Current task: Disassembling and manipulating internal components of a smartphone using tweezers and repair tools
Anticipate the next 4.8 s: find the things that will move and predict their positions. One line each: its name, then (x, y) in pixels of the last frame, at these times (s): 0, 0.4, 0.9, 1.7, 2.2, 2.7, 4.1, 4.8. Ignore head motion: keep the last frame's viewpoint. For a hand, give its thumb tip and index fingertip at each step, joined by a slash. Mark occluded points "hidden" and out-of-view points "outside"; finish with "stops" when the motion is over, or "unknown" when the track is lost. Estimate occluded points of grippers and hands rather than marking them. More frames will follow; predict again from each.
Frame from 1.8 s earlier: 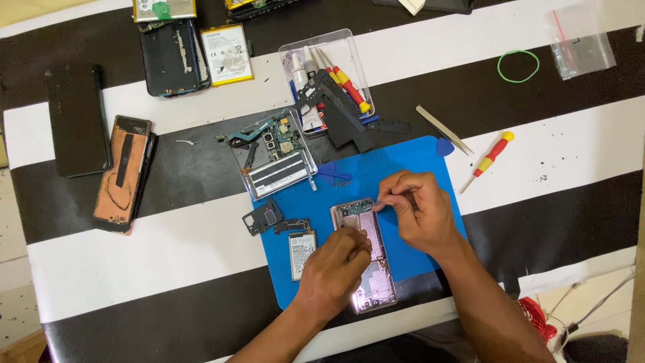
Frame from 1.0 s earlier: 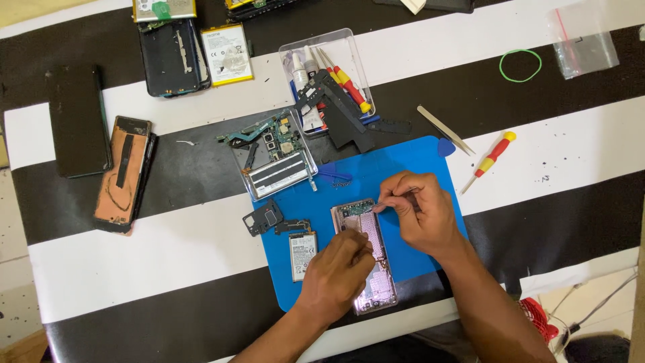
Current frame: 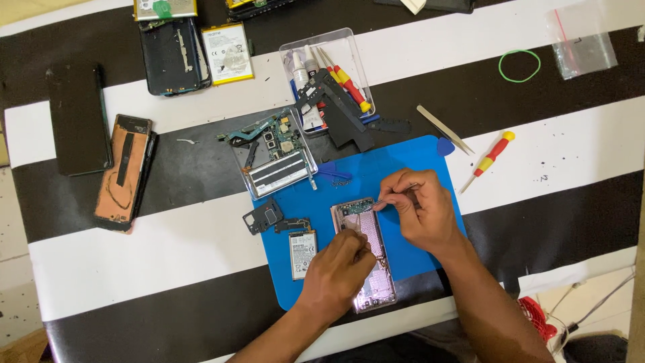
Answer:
slim steel tweezers: (388, 199) (390, 200) (396, 201) (380, 199) (378, 203) (380, 204) (373, 227) (382, 214)
left hand: (364, 249)/(361, 261) (364, 247)/(362, 262) (351, 245)/(356, 258) (320, 214)/(331, 218) (326, 211)/(332, 218) (331, 214)/(338, 221) stops
right hand: (390, 193)/(401, 190) (389, 194)/(400, 191) (395, 198)/(408, 195) (375, 194)/(381, 192) (375, 196)/(382, 201) (376, 195)/(384, 200) (355, 224)/(360, 220) (364, 208)/(358, 216)

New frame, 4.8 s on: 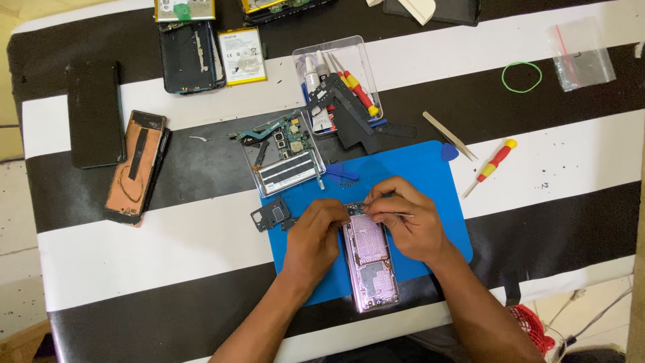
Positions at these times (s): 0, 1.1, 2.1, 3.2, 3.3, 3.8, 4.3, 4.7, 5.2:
slim steel tweezers: (390, 213) (387, 191) (402, 206) (411, 212) (404, 224) (400, 239) (394, 240) (395, 239) (394, 222)
left hand: (339, 212)/(347, 223) (338, 212)/(346, 223) (343, 212)/(349, 219) (341, 208)/(354, 218) (341, 209)/(355, 218) (342, 210)/(353, 218) (342, 210)/(354, 217) (351, 215)/(361, 224) (353, 212)/(363, 223)
right hand: (373, 206)/(367, 214) (373, 185)/(367, 195) (385, 199)/(377, 210) (392, 206)/(386, 215) (389, 217)/(381, 223) (385, 224)/(374, 229) (383, 228)/(376, 236) (382, 220)/(370, 232) (377, 212)/(372, 224)

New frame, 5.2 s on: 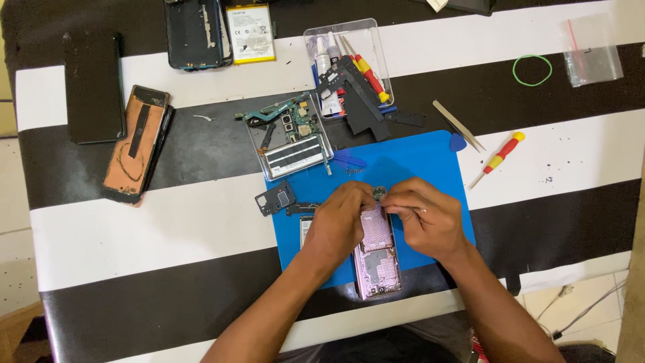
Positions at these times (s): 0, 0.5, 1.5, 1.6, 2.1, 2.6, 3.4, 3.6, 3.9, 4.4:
slim steel tweezers: (406, 208) (405, 223) (405, 217) (404, 215) (407, 225) (415, 220) (427, 201) (428, 202) (434, 199) (433, 199)
right hand: (389, 196)/(383, 209) (393, 207)/(383, 219) (392, 200)/(382, 215) (388, 200)/(381, 215) (393, 209)/(383, 218) (400, 204)/(390, 211) (410, 190)/(401, 198) stops

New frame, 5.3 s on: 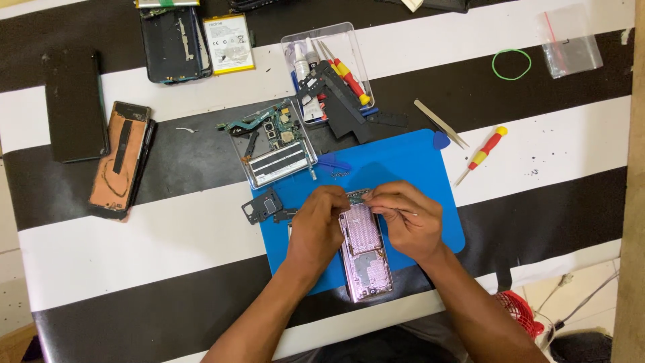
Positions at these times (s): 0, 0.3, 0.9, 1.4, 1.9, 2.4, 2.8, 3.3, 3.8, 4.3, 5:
opened pink smartphone chassis: (364, 246) (364, 246) (364, 246) (364, 246) (364, 246) (364, 248) (360, 247) (361, 228) (354, 221) (365, 220) (375, 210)
slim steel tweezers: (393, 209) (394, 212) (409, 207) (425, 206) (417, 201) (417, 201) (417, 201) (417, 201) (417, 201) (453, 175) (323, 198)
black-handled precision tool: hidden hidden hidden (321, 193) (381, 243) (407, 285) (410, 275) (404, 216) (446, 168) (474, 132) (373, 197)
left hand: (334, 201)/(347, 211) (333, 198)/(341, 209) (335, 200)/(342, 212) (328, 200)/(315, 174) (383, 259)/(372, 203) (339, 270)/(374, 189) (342, 252)/(377, 195) (351, 260)/(332, 185) (346, 253)/(322, 198) (359, 243)/(334, 203) (346, 220)/(345, 190)
right hand: (374, 198)/(369, 205) (374, 200)/(367, 207) (389, 197)/(379, 204) (419, 209)/(430, 222) (387, 246)/(384, 239) (413, 278)/(399, 286) (410, 268)/(405, 274) (392, 218)/(389, 213) (445, 179)/(434, 176) (445, 160)/(461, 143) (336, 208)/(341, 177)

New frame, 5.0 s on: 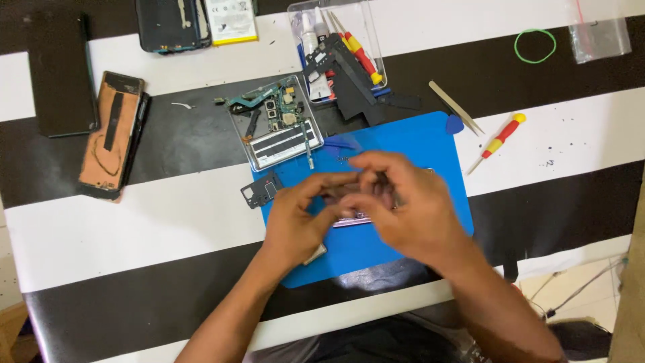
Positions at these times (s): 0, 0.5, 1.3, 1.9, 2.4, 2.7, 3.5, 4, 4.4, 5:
slim steel tweezers: (351, 189) (297, 169) (306, 160) (319, 169) (323, 177) (319, 173) (329, 182) (328, 182) (334, 182) (328, 182)
black-handled precision tool: (388, 186) (381, 183) (372, 184) (371, 188) (351, 204) (370, 185) (372, 184) (377, 184) (363, 194) hidden
left hand: (355, 208)/(356, 177) (309, 183)/(309, 186) (314, 182)/(320, 188) (323, 187)/(326, 189) (327, 190)/(331, 197) (324, 187)/(329, 193) (332, 191)/(339, 200) (331, 193)/(339, 203) (334, 193)/(344, 206) (328, 190)/(341, 205)
right hand: (347, 196)/(354, 163) (374, 180)/(365, 184) (366, 182)/(360, 186) (362, 180)/(356, 187) (338, 197)/(345, 200) (359, 184)/(360, 190) (363, 179)/(362, 185) (372, 179)/(366, 183) (351, 187)/(353, 189) (349, 204)/(345, 200)

